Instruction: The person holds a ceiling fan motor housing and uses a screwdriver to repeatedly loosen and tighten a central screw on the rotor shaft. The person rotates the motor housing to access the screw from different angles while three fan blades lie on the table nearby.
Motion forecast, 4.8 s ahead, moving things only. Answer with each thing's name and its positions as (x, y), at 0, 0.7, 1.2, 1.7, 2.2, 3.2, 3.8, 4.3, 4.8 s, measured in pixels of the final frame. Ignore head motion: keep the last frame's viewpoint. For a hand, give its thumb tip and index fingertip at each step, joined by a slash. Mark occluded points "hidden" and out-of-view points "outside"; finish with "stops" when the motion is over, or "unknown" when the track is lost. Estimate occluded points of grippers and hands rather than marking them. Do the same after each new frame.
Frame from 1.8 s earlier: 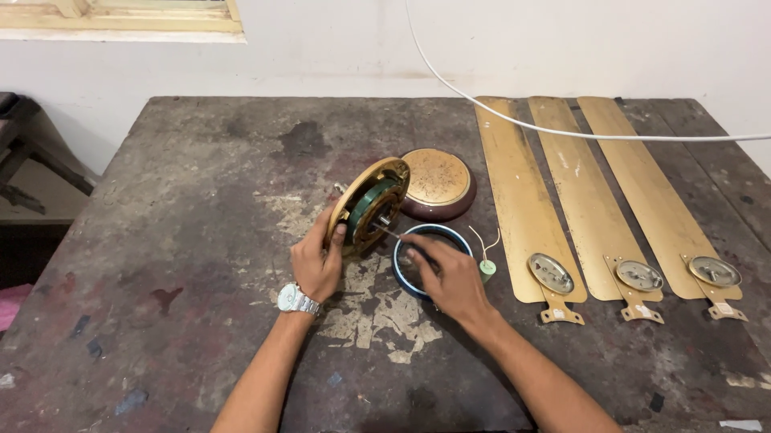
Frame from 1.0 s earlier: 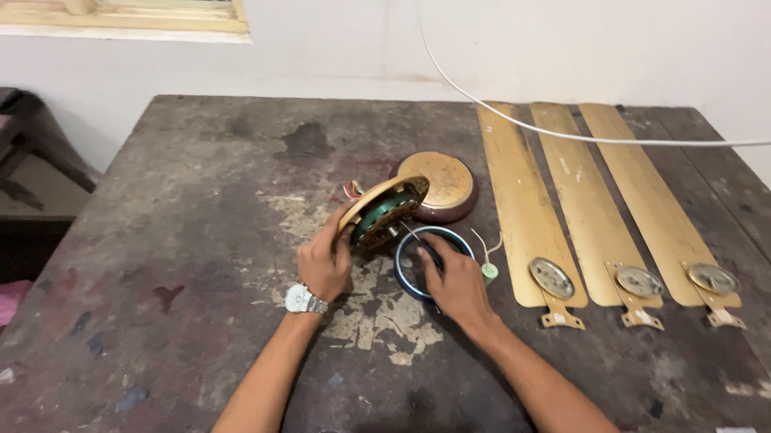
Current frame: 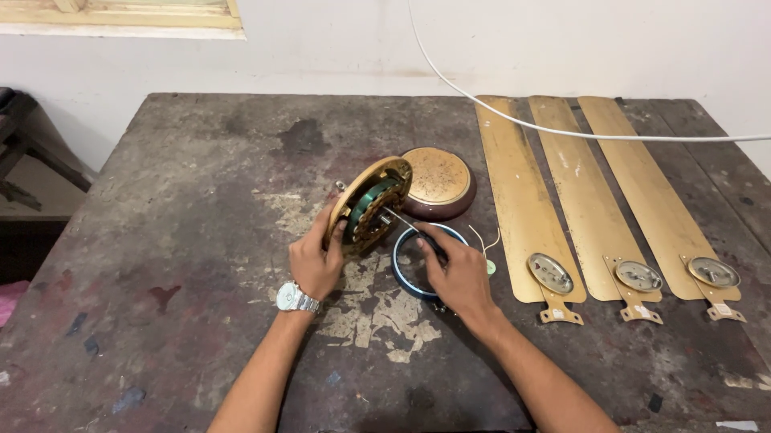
gold fan motor housing with coils: (371, 206) (389, 214) (388, 212) (388, 214) (387, 212) (373, 204) stops
black-handled screwdriver: (422, 235) (414, 253) (429, 242) (416, 251) (422, 247) (416, 238) (424, 233) (418, 251) (424, 236)
left hand: (342, 222)/(333, 196) (351, 234)/(359, 205) (355, 231)/(358, 202) (356, 232)/(359, 200) (352, 231)/(357, 199) (342, 222)/(334, 194) (344, 224)/(338, 195) stops
right hand: (420, 243)/(419, 224) (404, 254)/(412, 244) (421, 243)/(430, 238) (407, 253)/(416, 247) (415, 249)/(423, 243) (415, 247)/(423, 237) (419, 242)/(427, 233) (410, 249)/(419, 238) (420, 245)/(429, 235)

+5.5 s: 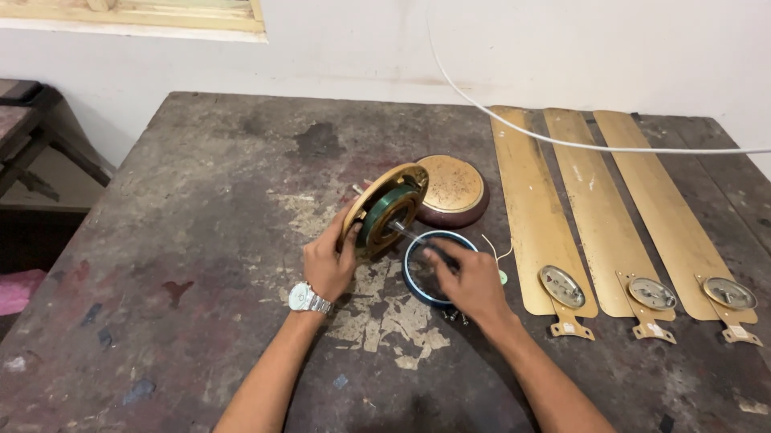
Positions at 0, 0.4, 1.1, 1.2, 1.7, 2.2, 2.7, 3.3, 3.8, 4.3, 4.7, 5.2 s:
black-handled screwdriver: (431, 248) (433, 253) (428, 254) (444, 240) (452, 237) (445, 238) (445, 240) (444, 240) (444, 241) (442, 243) stops
right hand: (429, 254)/(434, 242) (427, 251)/(436, 241) (431, 256)/(435, 242) (435, 251)/(438, 235) (452, 248)/(456, 238) (446, 250)/(450, 240) (444, 251)/(452, 243) (445, 251)/(451, 243) (445, 251)/(449, 244) (442, 254)/(445, 245) stops

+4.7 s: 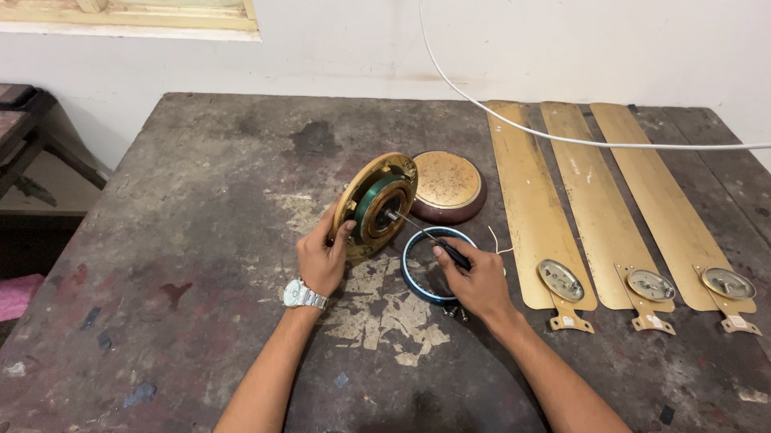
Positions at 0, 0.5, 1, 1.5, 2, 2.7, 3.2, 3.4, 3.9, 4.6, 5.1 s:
gold fan motor housing with coils: (376, 206) (377, 206) (371, 203) (368, 213) (401, 232) (396, 230) (412, 217) (380, 202) (335, 211) (341, 215) (344, 214)
black-handled screwdriver: (436, 239) (435, 241) (444, 243) (473, 232) (467, 225) (468, 226) (489, 204) (455, 179) (392, 182) (401, 232) (366, 229)
left hand: (353, 222)/(339, 195) (353, 222)/(341, 195) (330, 210)/(327, 190) (307, 211)/(318, 205) (332, 220)/(353, 216) (326, 219)/(345, 216) (346, 231)/(391, 218) (320, 228)/(358, 206) (262, 233)/(294, 213) (275, 226)/(309, 222) (279, 227)/(314, 225)
right hand: (437, 251)/(441, 242) (436, 252)/(440, 243) (439, 249)/(443, 242) (465, 238)/(462, 246) (476, 235)/(455, 222) (459, 242)/(453, 230) (481, 211)/(472, 211) (449, 190)/(438, 185) (399, 192)/(396, 172) (385, 235)/(389, 222) (361, 239)/(354, 215)

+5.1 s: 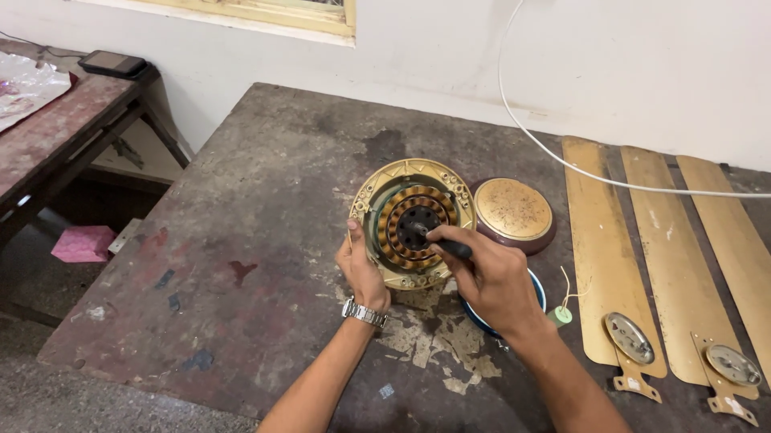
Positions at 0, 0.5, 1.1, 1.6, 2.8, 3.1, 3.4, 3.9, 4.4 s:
black-handled screwdriver: (446, 244) (462, 240) (469, 259) (478, 253) (469, 254) (475, 253) (469, 254) (484, 258) (483, 256)
right hand: (439, 253)/(436, 228) (444, 249)/(438, 231) (445, 240)/(444, 258) (454, 230)/(452, 245) (446, 233)/(445, 251) (453, 226)/(451, 241) (446, 232)/(442, 255) (451, 235)/(454, 261) (456, 235)/(457, 256)

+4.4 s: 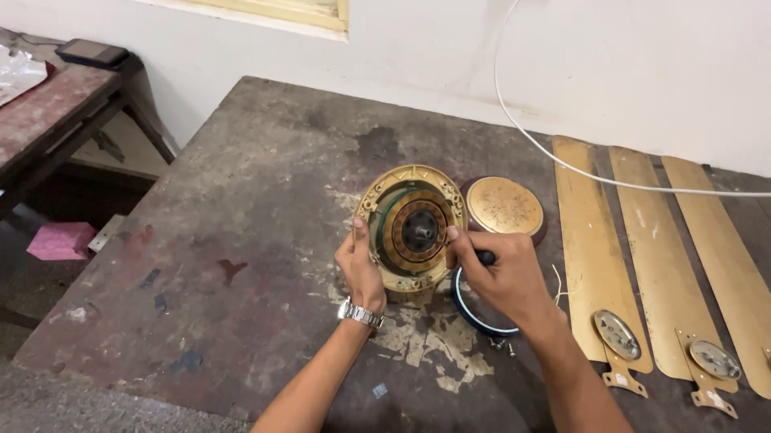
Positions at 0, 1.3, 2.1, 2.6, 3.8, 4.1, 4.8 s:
black-handled screwdriver: (478, 255) (475, 262) (512, 242) (537, 238) (510, 239) (508, 238) (495, 242)
left hand: (357, 222)/(380, 234) (361, 219)/(384, 236) (360, 221)/(384, 234) (353, 220)/(378, 218) (350, 220)/(378, 215) (351, 219)/(379, 220) (350, 219)/(376, 221)
right hand: (452, 234)/(453, 255) (444, 240)/(450, 258) (531, 216)/(508, 249) (545, 211)/(527, 239) (513, 222)/(508, 230) (508, 227)/(505, 226) (494, 238)/(491, 230)

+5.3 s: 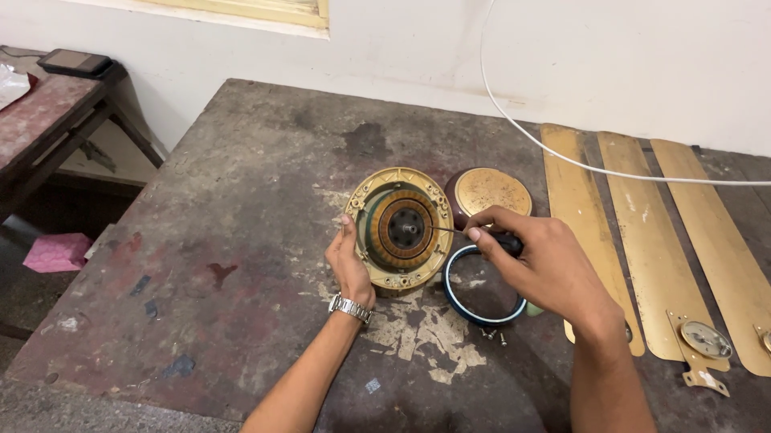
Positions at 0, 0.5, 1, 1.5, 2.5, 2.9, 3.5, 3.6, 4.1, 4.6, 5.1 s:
black-handled screwdriver: (479, 235) (475, 242) (471, 238) (465, 242) stops
left hand: (346, 217)/(365, 217) (347, 221)/(365, 221) (354, 221)/(366, 219) (358, 221)/(372, 231) (371, 228)/(371, 222) (379, 232)/(377, 223) (380, 232)/(381, 230) (380, 232)/(383, 235) (379, 232)/(376, 222) stops
right hand: (473, 233)/(469, 225) (469, 242)/(469, 232) (475, 247)/(464, 226) (471, 255)/(454, 229) (490, 268)/(461, 232) (487, 270)/(461, 235) (482, 268)/(451, 232) stops

